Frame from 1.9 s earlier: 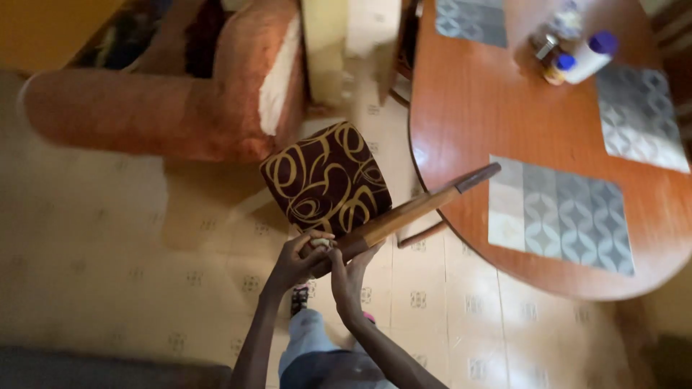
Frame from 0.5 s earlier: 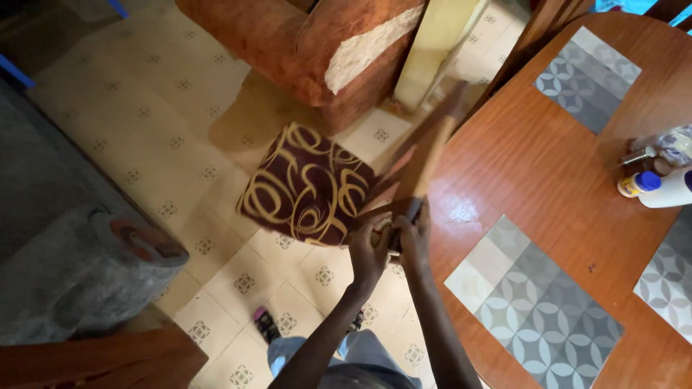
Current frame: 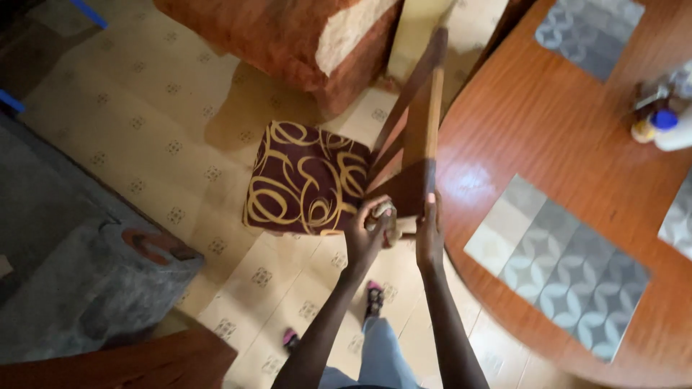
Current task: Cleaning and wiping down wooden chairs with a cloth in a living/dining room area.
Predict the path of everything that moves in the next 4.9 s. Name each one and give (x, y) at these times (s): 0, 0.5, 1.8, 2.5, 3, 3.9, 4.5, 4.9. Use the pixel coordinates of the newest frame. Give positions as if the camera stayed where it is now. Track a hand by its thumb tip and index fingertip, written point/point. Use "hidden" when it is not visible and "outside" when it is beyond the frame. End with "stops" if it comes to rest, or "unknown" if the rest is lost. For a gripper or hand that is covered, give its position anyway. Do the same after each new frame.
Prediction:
wooden chair with maroon and gold seat: (335, 182) (308, 223) stops
white cloth with colored stripes: (385, 219) (378, 262) (404, 221) (366, 233) (359, 230) (352, 235) (349, 232) (355, 228)
left hand: (387, 214)/(385, 201) (372, 262)/(369, 252) (392, 239)/(392, 217) (362, 243)/(357, 227) (356, 244)/(357, 237) (347, 234)/(343, 227) (345, 234)/(345, 229) (355, 231)/(353, 225)
right hand: (422, 208)/(428, 191) (374, 268)/(378, 257) (400, 223)/(419, 217) (365, 237)/(374, 230) (357, 235)/(362, 232) (353, 243)/(357, 236) (350, 235)/(353, 236) (353, 233)/(357, 233)

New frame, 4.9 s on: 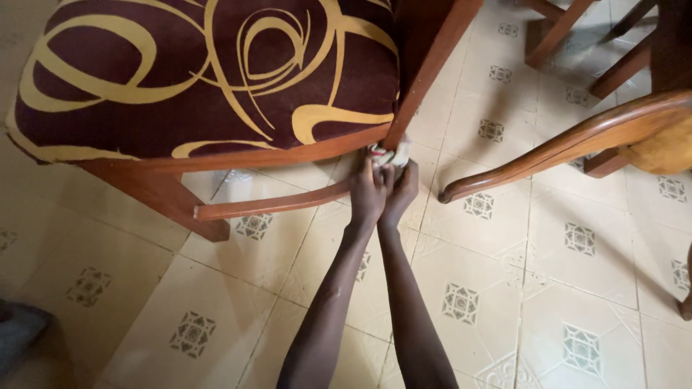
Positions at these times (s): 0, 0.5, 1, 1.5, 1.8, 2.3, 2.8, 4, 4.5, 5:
white cloth with colored stripes: (388, 157) (379, 183) (372, 194) (370, 202) (370, 199) (360, 197) (345, 192) (314, 193) (339, 191) (235, 209)
left hand: (389, 164)/(381, 155) (379, 193)/(366, 180) (368, 199)/(364, 191) (362, 206)/(361, 202) (364, 200)/(360, 201) (358, 200)/(348, 197) (362, 199)/(364, 175) (334, 191)/(331, 189) (352, 196)/(349, 176) (251, 210)/(244, 194)
right hand: (387, 165)/(396, 163) (383, 193)/(380, 192) (377, 204)/(380, 197) (370, 205)/(379, 204) (369, 205)/(374, 203) (364, 208)/(358, 204) (354, 202)/(354, 193) (320, 204)/(317, 207) (349, 196)/(341, 189) (268, 210)/(253, 200)

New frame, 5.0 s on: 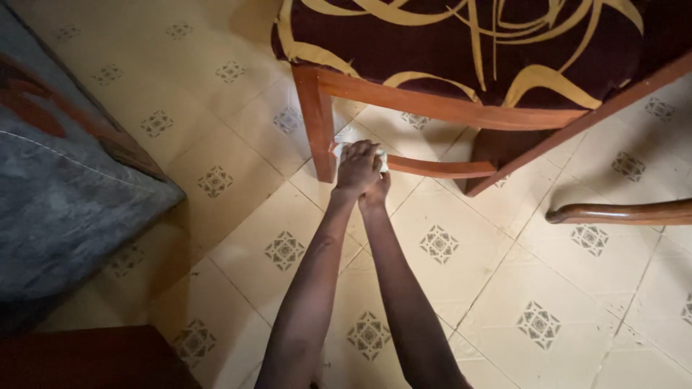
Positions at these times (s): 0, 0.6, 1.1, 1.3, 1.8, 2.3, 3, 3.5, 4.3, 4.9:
white cloth with colored stripes: (360, 156) (363, 161) (482, 193) (550, 172) (542, 140) (474, 137) (588, 123) (491, 129) (446, 138) (402, 136)
left hand: (378, 159)/(376, 144) (381, 164)/(382, 150) (467, 179)/(464, 169) (510, 172)/(511, 159) (403, 125)/(406, 113) (368, 116)/(355, 94) (438, 124)/(414, 101) (426, 128)/(396, 122) (357, 137)/(371, 138) (339, 131)/(350, 122)
right hand: (384, 166)/(373, 153) (392, 170)/(388, 158) (493, 201)/(494, 190) (555, 191)/(574, 178) (499, 148)/(527, 129) (448, 155)/(459, 131) (551, 133)/(598, 108) (459, 145)/(488, 124) (426, 136)/(451, 119) (380, 142)/(398, 128)

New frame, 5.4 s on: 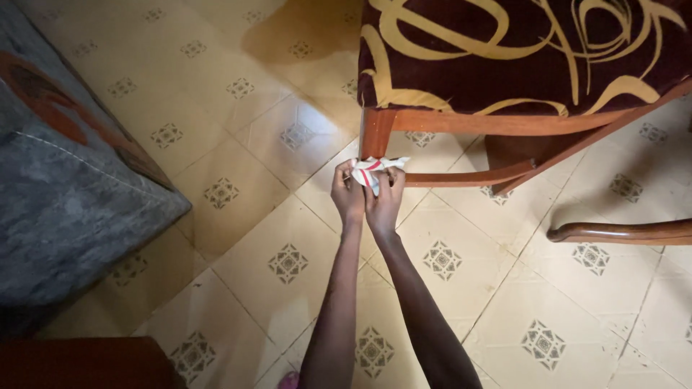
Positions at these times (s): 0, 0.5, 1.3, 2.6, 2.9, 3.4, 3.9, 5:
white cloth with colored stripes: (375, 171) (384, 147) (401, 197) (381, 188) (378, 219) (368, 188) (365, 208) (373, 148)
left hand: (355, 169)/(355, 162) (367, 144)/(359, 132) (395, 202)/(396, 191) (357, 207)/(366, 206) (352, 220)/(353, 216) (361, 186)/(351, 169) (359, 203)/(354, 195) (367, 142)/(353, 120)
right hand: (366, 183)/(375, 170) (378, 158)/(384, 146) (412, 173)/(417, 159) (377, 201)/(387, 188) (383, 218)/(395, 209) (373, 195)/(382, 185) (365, 210)/(376, 197) (383, 154)/(403, 140)

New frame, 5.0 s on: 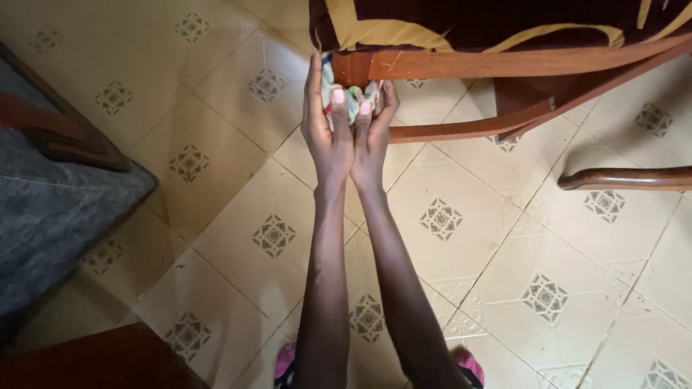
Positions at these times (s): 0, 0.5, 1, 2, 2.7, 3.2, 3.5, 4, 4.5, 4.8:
white cloth with colored stripes: (349, 97) (349, 113) (351, 107) (535, 122) (577, 68) (527, 107) (510, 120) (592, 74) (544, 116) (515, 141)
left hand: (337, 91)/(316, 56) (334, 120)/(322, 93) (335, 116)/(315, 86) (493, 133)/(495, 124) (550, 61)/(575, 40) (550, 55)/(546, 46) (548, 58)/(541, 48) (603, 87)/(597, 79) (524, 120)/(539, 108) (486, 132)/(502, 121)
right hand: (366, 105)/(393, 79) (360, 117)/(373, 86) (357, 120)/(370, 94) (582, 142)/(595, 119) (605, 115)/(616, 94) (589, 144)/(590, 131) (576, 147)/(576, 135) (579, 147)/(576, 138) (580, 124)/(552, 115) (534, 138)/(523, 128)

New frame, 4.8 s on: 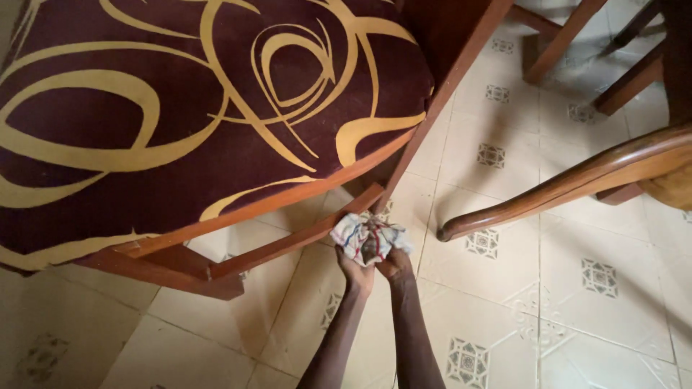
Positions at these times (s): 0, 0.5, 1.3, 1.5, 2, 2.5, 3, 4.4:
white cloth with colored stripes: (369, 236) (347, 191) (371, 214) (370, 217) (369, 226) (368, 236) (246, 289) (20, 368)
left hand: (337, 238)/(350, 222) (343, 201)/(352, 191) (361, 187)/(358, 186) (361, 183)/(356, 180) (370, 195)/(364, 191) (362, 231)/(367, 220) (215, 298)/(213, 276) outside
right hand: (386, 228)/(374, 220) (388, 247)/(385, 236) (387, 252)/(385, 243) (393, 252)/(392, 242) (395, 253)/(393, 243) (389, 251)/(384, 246) (291, 272)/(299, 267) outside/(54, 324)

